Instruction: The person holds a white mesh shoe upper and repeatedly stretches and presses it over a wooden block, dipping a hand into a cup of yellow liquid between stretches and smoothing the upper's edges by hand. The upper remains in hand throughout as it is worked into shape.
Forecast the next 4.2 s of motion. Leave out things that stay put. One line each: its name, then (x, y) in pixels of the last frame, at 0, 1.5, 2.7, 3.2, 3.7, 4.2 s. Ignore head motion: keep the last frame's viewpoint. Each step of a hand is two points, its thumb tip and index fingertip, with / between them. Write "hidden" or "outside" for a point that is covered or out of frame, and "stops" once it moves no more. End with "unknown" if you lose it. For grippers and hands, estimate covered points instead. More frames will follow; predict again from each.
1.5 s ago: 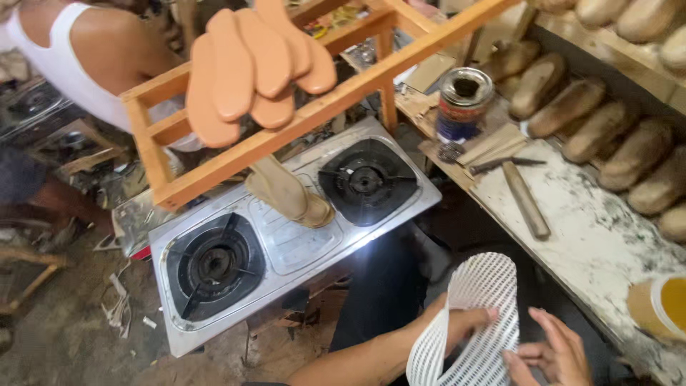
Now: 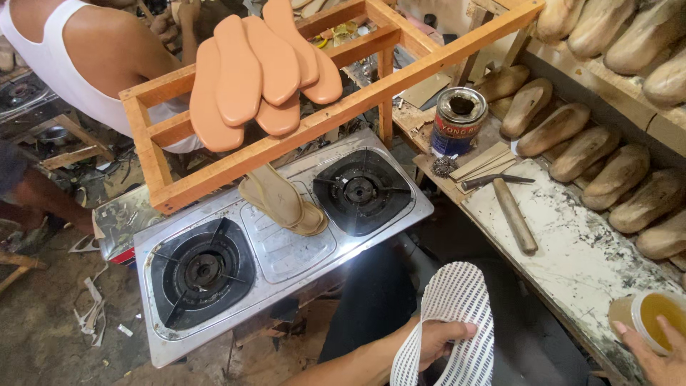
white mesh shoe upper: (450, 330) (439, 349) (421, 326) (441, 327) (442, 324) (398, 335)
left hand: (472, 327)/(477, 320) (468, 335)/(480, 338) (450, 330)/(457, 342) (472, 337)/(485, 347) (472, 331)/(483, 340) (459, 349)/(455, 352)
right hand: (603, 319)/(626, 302) (495, 372)/(486, 345) (619, 333)/(649, 323) outside/(492, 354) outside/(492, 364) (514, 365)/(534, 336)

